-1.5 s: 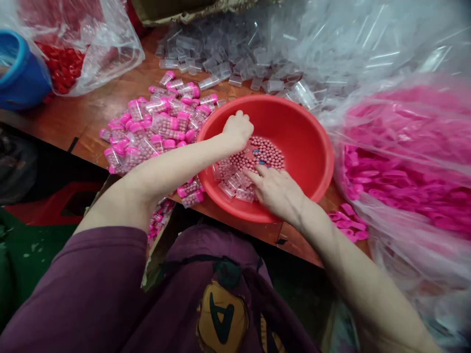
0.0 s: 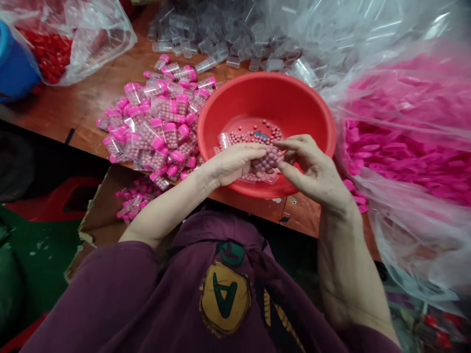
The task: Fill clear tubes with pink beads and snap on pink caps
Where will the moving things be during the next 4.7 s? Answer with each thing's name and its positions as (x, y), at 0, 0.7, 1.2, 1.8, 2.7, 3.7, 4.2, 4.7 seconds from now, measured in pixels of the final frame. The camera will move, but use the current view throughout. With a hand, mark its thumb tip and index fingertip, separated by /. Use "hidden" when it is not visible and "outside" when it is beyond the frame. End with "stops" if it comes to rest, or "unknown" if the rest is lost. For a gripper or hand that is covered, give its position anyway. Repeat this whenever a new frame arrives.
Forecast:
clear plastic tube: (268, 160) (260, 158) (259, 152) (263, 151) (263, 156) (265, 157) (189, 108) hidden
pink cap: hidden hidden hidden (271, 145) (271, 149) (274, 149) (199, 101) hidden
left hand: (271, 151)/(276, 156) (269, 137)/(271, 143) (268, 133)/(269, 138) (280, 153)/(277, 149) (275, 149)/(276, 148) (279, 152)/(281, 147) (209, 100)/(205, 101) (220, 121)/(229, 114)
right hand: (276, 164)/(271, 146) (342, 174)/(334, 165) unknown

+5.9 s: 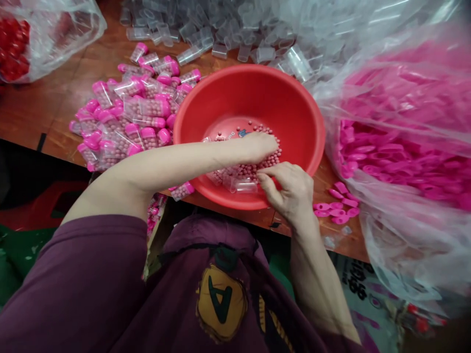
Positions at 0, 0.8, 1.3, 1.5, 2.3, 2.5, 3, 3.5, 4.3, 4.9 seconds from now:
clear plastic tube: hidden (254, 166) (250, 165) (250, 163) (253, 173) (236, 162) (244, 161) (245, 156) (241, 159) (243, 154)
pink cap: hidden hidden hidden hidden hidden hidden (334, 190) (350, 171) (251, 146) (250, 146)
left hand: (266, 154)/(270, 159) (256, 168)/(262, 164) (250, 162)/(258, 157) (246, 166)/(256, 157) (250, 171)/(258, 168) (247, 146)/(247, 152) (248, 144)/(250, 151) (242, 172)/(259, 146) (244, 133)/(251, 155) (252, 146)/(255, 145)
right hand: (257, 174)/(256, 180) (268, 159)/(257, 150) (254, 164)/(263, 159) (273, 161)/(284, 157) (282, 167)/(284, 161) (376, 174)/(377, 168) (335, 185)/(331, 184) (339, 169)/(352, 175) (256, 147)/(252, 147) (257, 157)/(243, 142)

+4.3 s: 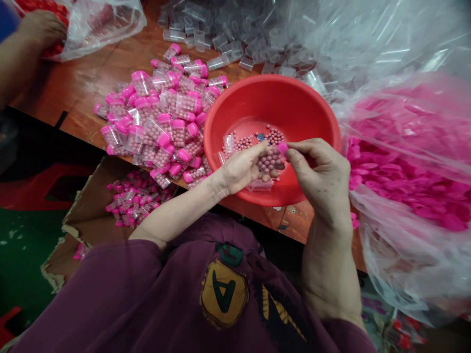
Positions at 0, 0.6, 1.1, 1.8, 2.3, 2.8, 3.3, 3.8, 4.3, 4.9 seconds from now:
clear plastic tube: (271, 159) (270, 155) (276, 158) (268, 155) (269, 120) hidden hidden hidden hidden hidden
pink cap: (283, 148) (280, 148) (286, 150) (276, 150) (277, 115) hidden hidden hidden hidden hidden
clear plastic tube: hidden hidden hidden (230, 146) (230, 144) (230, 142) (266, 110) hidden hidden (298, 167)
left hand: (277, 136)/(281, 157) (280, 149)/(285, 147) (288, 154)/(288, 154) (279, 151)/(284, 150) (289, 116)/(283, 124) (190, 86)/(183, 62) (274, 111)/(268, 113) (253, 122)/(255, 121) (286, 158)/(288, 164) (298, 178)/(304, 171)
right hand: (287, 149)/(283, 149) (287, 158)/(276, 144) (285, 159)/(287, 149) (259, 163)/(273, 149) (253, 138)/(268, 106) (227, 147)/(232, 137) (264, 120)/(268, 92) (324, 152)/(317, 138) (318, 160)/(307, 151) (359, 171)/(353, 159)

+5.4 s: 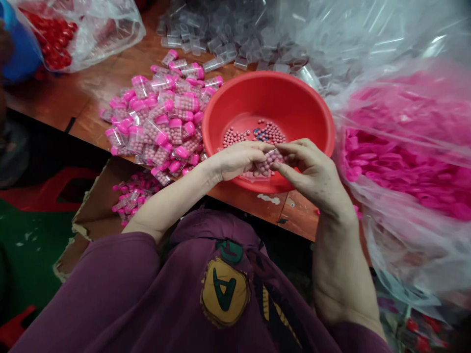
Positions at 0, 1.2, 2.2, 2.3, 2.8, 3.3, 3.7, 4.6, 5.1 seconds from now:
clear plastic tube: (269, 161) (271, 159) (270, 152) (272, 154) (268, 158) (268, 153) (267, 154) (249, 142) (243, 142)
pink cap: hidden (338, 194) (284, 146) (293, 141) (281, 148) (279, 148) (277, 149) (258, 137) (251, 135)
left hand: (266, 165)/(280, 158) (278, 154)/(279, 147) (278, 148)/(279, 144) (278, 148)/(279, 145) (280, 151)/(282, 149) (283, 149)/(282, 144) (285, 152)/(283, 151) (261, 143)/(261, 143) (254, 140)/(250, 144)
right hand: (272, 164)/(269, 148) (339, 193)/(336, 194) (286, 154)/(284, 149) (293, 153)/(292, 145) (287, 156)/(282, 153) (288, 157)/(299, 137) (264, 163)/(277, 142) (246, 155)/(254, 132) (240, 152)/(245, 128)

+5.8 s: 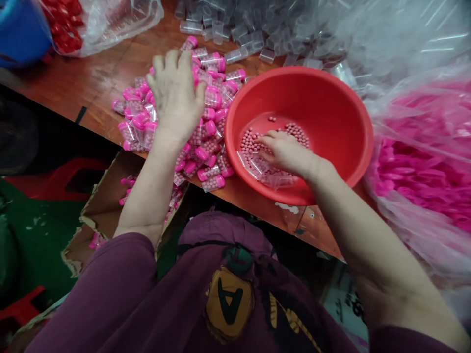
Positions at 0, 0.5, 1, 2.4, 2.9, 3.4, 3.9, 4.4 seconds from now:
clear plastic tube: hidden hidden (280, 117) (333, 166) (312, 164) (297, 169) (304, 167) (298, 162)
left hand: (206, 82)/(202, 62) (252, 119)/(262, 119) (271, 124)/(269, 115) (317, 173)/(326, 169) (311, 166)/(322, 164) (303, 164)/(313, 163) (309, 142)/(320, 157) (301, 142)/(313, 150)
right hand: (260, 150)/(256, 145) (257, 156)/(256, 156) (275, 132)/(270, 133) (377, 151)/(358, 149) (336, 161)/(334, 144) (309, 172)/(314, 166) (368, 184)/(365, 172) (334, 219)/(340, 211)

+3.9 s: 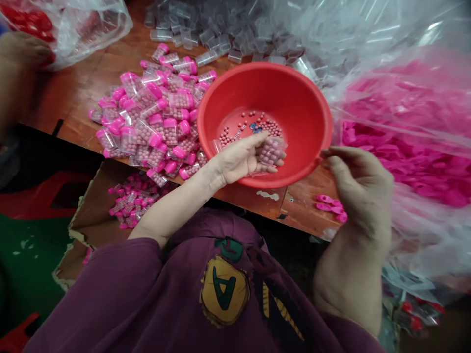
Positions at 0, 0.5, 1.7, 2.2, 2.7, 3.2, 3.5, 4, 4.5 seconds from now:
clear plastic tube: (270, 151) (267, 148) (271, 145) (268, 148) (267, 148) (271, 146) (267, 143) (267, 148) (154, 81)
pink cap: hidden (325, 193) (283, 132) (277, 135) (276, 140) (279, 138) (274, 136) (273, 140) (159, 70)
left hand: (270, 128)/(282, 140) (264, 129)/(277, 136) (277, 142)/(283, 139) (274, 140)/(285, 136) (277, 140)/(278, 140) (280, 140)/(280, 139) (280, 137)/(278, 139) (277, 139)/(278, 142) (170, 64)/(157, 54)
right hand: (325, 159)/(323, 149) (311, 199)/(316, 191) (285, 135)/(280, 128) (281, 139)/(274, 134) (285, 149)/(288, 129) (260, 157)/(276, 129) (260, 152)/(276, 126) (253, 157)/(267, 137) (264, 142)/(261, 139)

